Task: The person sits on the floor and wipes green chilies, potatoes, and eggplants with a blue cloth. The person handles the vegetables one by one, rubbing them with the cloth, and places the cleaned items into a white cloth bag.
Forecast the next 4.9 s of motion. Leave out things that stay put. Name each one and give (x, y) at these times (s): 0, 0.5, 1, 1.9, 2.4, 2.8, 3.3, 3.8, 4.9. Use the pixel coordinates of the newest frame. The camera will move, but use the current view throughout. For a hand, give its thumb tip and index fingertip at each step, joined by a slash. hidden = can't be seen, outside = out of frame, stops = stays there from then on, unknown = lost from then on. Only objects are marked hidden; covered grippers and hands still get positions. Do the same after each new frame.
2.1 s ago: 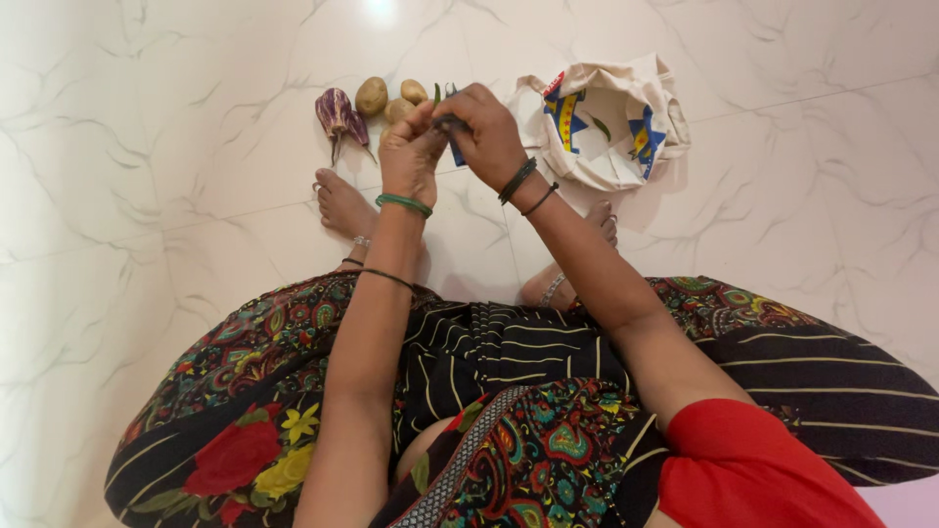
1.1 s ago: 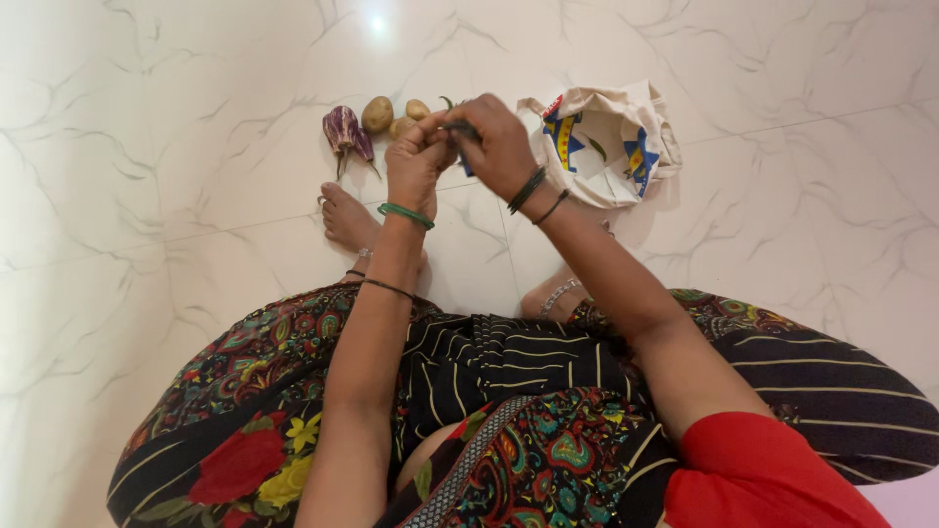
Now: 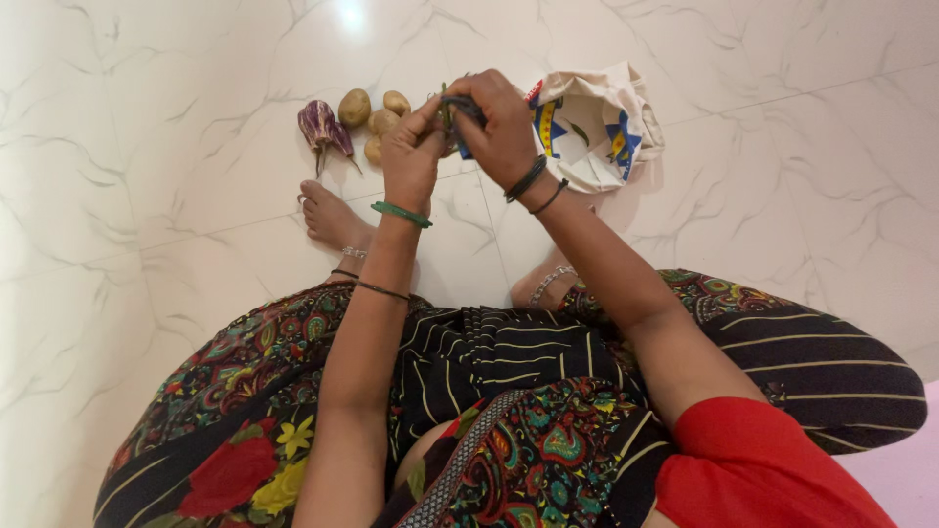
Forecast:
blue cloth: (464, 114) (467, 111) (466, 109) (464, 109) (452, 116) (443, 132) (446, 120) (438, 118) (443, 104)
green chili: (445, 109) (449, 118) (445, 119) (440, 113) (429, 119) (427, 95) (426, 98) (426, 117) (423, 128)
left hand: (443, 131)/(443, 97) (442, 134)/(446, 99) (439, 131)/(444, 98) (430, 131)/(439, 95) (422, 128)/(431, 92) (418, 121)/(424, 87) (418, 121)/(425, 84) (426, 120)/(441, 100) (417, 125)/(425, 133)
right hand: (459, 108)/(456, 94) (461, 107)/(460, 91) (460, 104)/(458, 89) (455, 103)/(454, 90) (449, 112)/(444, 97) (438, 126)/(431, 111) (439, 114)/(434, 98) (439, 117)/(427, 99) (433, 126)/(423, 115)

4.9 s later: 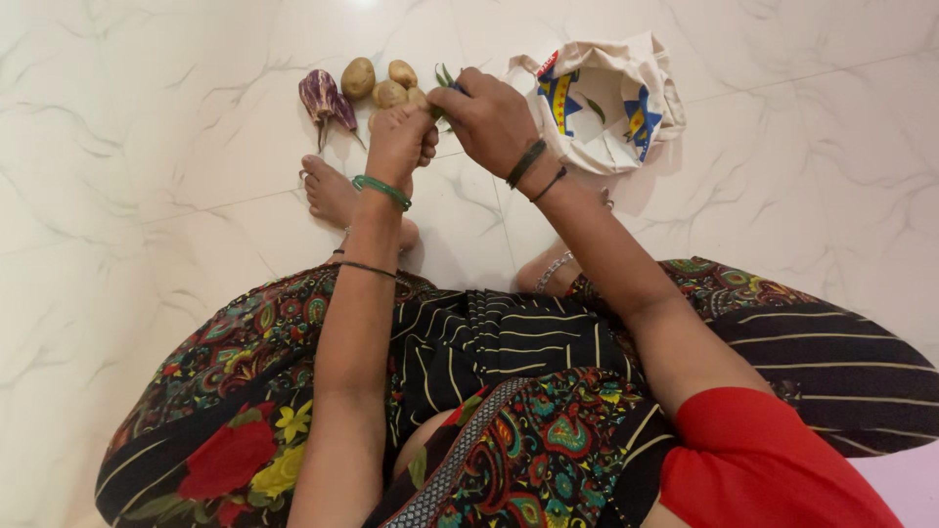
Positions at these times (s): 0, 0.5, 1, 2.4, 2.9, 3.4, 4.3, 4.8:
blue cloth: (458, 88) hidden hidden (428, 102) (434, 103) (456, 87) (469, 84) (456, 91)
green chili: (437, 111) (469, 118) (464, 119) hidden hidden hidden hidden hidden
green chili: (596, 109) (596, 109) (611, 92) (414, 103) (409, 99) (402, 95) (386, 81) (371, 23)
left hand: (431, 110)/(438, 119) (411, 100)/(410, 84) (412, 106)/(415, 92) (420, 112)/(418, 90) (426, 108)/(425, 78) (437, 112)/(438, 74) (446, 110)/(453, 77) (438, 104)/(446, 63)
right hand: (447, 111)/(437, 99) (493, 116)/(484, 113) (600, 96)/(605, 88) (424, 105)/(408, 90) (431, 94)/(421, 78) (452, 76)/(447, 61) (461, 68)/(459, 57) (448, 79)/(447, 63)

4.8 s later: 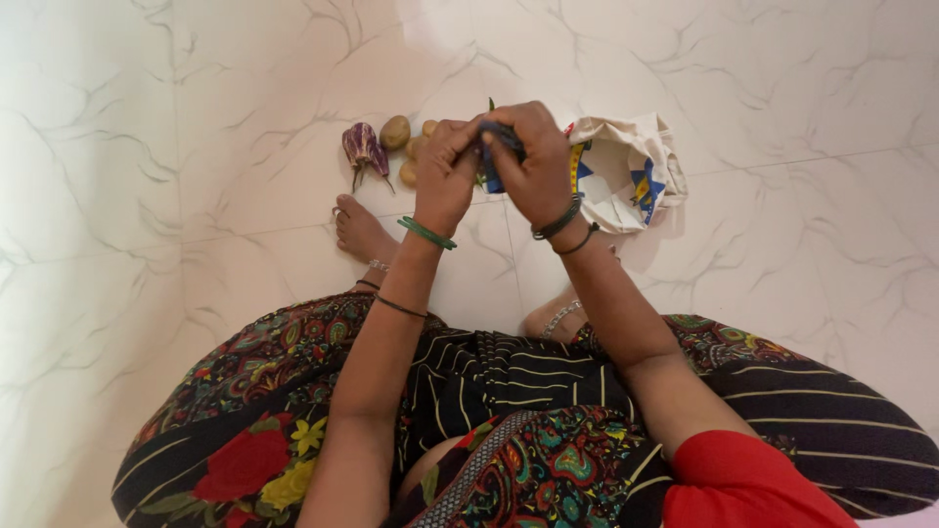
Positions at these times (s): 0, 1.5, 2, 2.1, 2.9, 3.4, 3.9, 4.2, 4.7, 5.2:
blue cloth: (497, 144) (604, 136) (551, 151) (542, 153) (482, 175) (464, 176) (475, 162) (468, 170) (483, 156) (482, 152)
green chili: (490, 109) (558, 158) hidden hidden hidden hidden hidden hidden (464, 168) (462, 166)
left hand: (475, 152)/(487, 118) (550, 186)/(561, 131) (529, 164)/(535, 126) (521, 162)/(530, 130) (463, 172)/(469, 151) (447, 172)/(446, 146) (458, 174)/(455, 145) (459, 177)/(454, 144) (465, 177)/(468, 149) (460, 174)/(465, 154)
right hand: (491, 133)/(493, 120) (580, 138)/(595, 114) (525, 156)/(540, 139) (523, 160)/(533, 139) (468, 170)/(470, 150) (456, 181)/(453, 161) (463, 166)/(463, 147) (461, 178)/(458, 158) (471, 158)/(473, 140) (472, 158)/(472, 141)

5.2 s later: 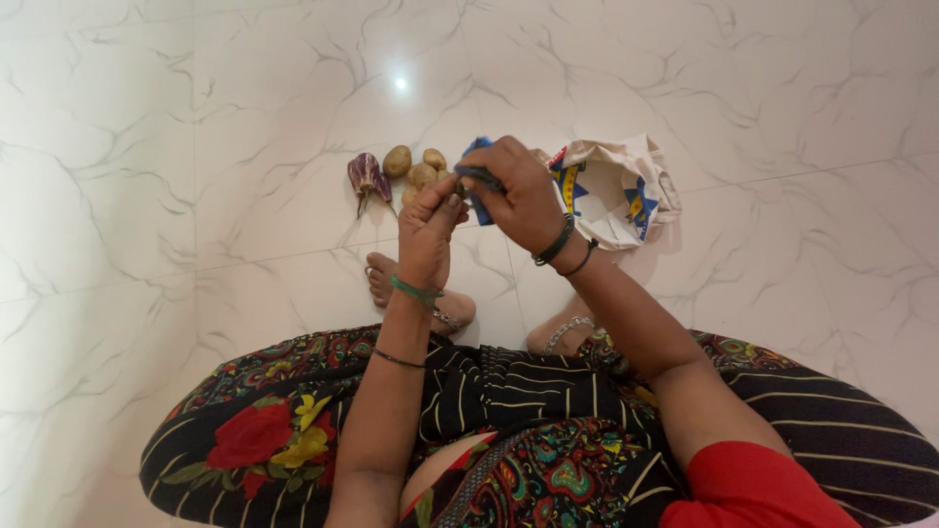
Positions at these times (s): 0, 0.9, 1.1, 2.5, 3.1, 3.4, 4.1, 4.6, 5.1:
blue cloth: (477, 176) (464, 193) (473, 180) (471, 185) (463, 198) (457, 202) (455, 202) (463, 189) (465, 189)
green chili: (459, 189) hidden hidden hidden hidden hidden (444, 203) stops
left hand: (458, 197)/(462, 178) (452, 195)/(456, 174) (452, 197)/(456, 174) (454, 207)/(455, 182) (452, 208)/(454, 185) (444, 205)/(442, 184) (451, 210)/(453, 189) stops
right hand: (467, 182)/(467, 166) (462, 195)/(457, 179) (465, 184)/(466, 169) (457, 189)/(459, 172) (457, 199)/(456, 183) (452, 204)/(448, 185) (453, 202)/(451, 186) (458, 187)/(458, 174) (460, 187)/(461, 174)

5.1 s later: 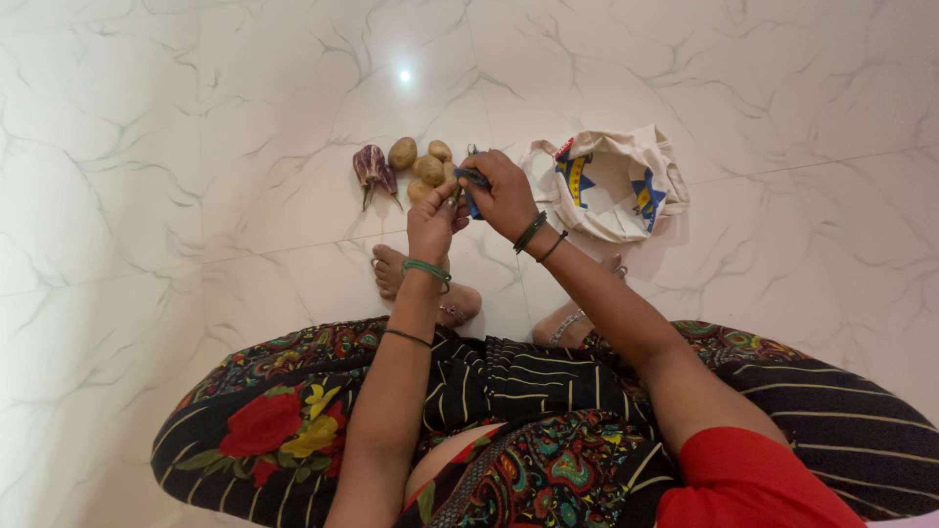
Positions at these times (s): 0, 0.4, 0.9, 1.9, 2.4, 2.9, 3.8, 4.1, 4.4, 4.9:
blue cloth: (471, 182) (477, 177) (466, 287) stops
green chili: (455, 195) (446, 193) (431, 189) hidden hidden hidden hidden hidden hidden hidden
white cloth bag: (615, 182) (615, 182) (615, 182) (600, 182) (597, 185) (608, 187) (547, 167) stops
bunch of green chilies: (479, 166) (479, 166) (479, 166) (479, 166) (479, 166) (479, 166) (431, 173) (431, 176) (471, 155) (605, 189)
left hand: (453, 199)/(460, 183) (445, 196)/(449, 188) (432, 200)/(424, 183) (464, 207)/(461, 192) (458, 259)/(438, 241) (454, 274)/(439, 258) (455, 260)/(449, 250) (449, 256)/(449, 251) (444, 245)/(445, 237) (437, 242)/(436, 236)
right hand: (465, 182)/(466, 168) (474, 178)/(475, 165) (476, 266)/(463, 243) (576, 211)/(584, 179) (555, 176)/(560, 149) (534, 194)/(550, 159) (445, 214)/(448, 188) (448, 203)/(453, 199) (482, 160)/(488, 158) (593, 191)/(603, 181)

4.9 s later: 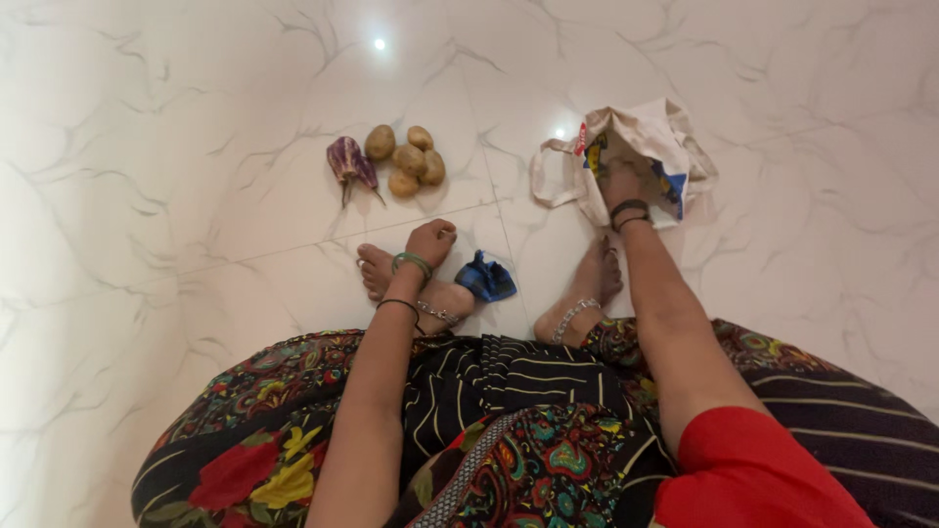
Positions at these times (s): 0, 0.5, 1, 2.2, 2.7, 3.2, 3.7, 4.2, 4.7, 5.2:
bunch of green chilies: (613, 164) (516, 137) (516, 137) (516, 137) (516, 137) (516, 137) (516, 137) (516, 137) hidden hidden
pair of purple striped eggplants: (351, 163) (351, 163) (351, 163) (351, 163) (346, 154) (342, 145) (370, 174) (397, 202) (546, 150) (590, 145)
single potato: (403, 183) (403, 183) (408, 190) (542, 159) (533, 162) (533, 162) (533, 162) (533, 162) hidden hidden
two potatoes: (421, 164) (421, 164) (406, 144) (567, 141) (547, 143) (547, 143) (547, 143) (547, 143) hidden hidden
three potatoes: (398, 142) (398, 142) (398, 142) (398, 142) (398, 142) (381, 159) (381, 183) (428, 229) (562, 155) (593, 147)
left hand: (453, 235)/(451, 229) (391, 207)/(392, 201) (422, 204)/(393, 167) (541, 176)/(526, 153) (389, 156)/(343, 118) (366, 184)/(362, 144) (381, 200)/(370, 159) (394, 214)/(391, 180) (556, 168)/(528, 139) (574, 177)/(552, 130)
right hand: (597, 169)/(606, 158) (506, 158)/(501, 153) (416, 189)/(398, 161) (557, 154)/(560, 124) (448, 177)/(435, 136) (392, 185)/(372, 146) (379, 186)/(370, 158) (437, 242)/(422, 214) (560, 161)/(563, 131) (593, 146)/(597, 129)

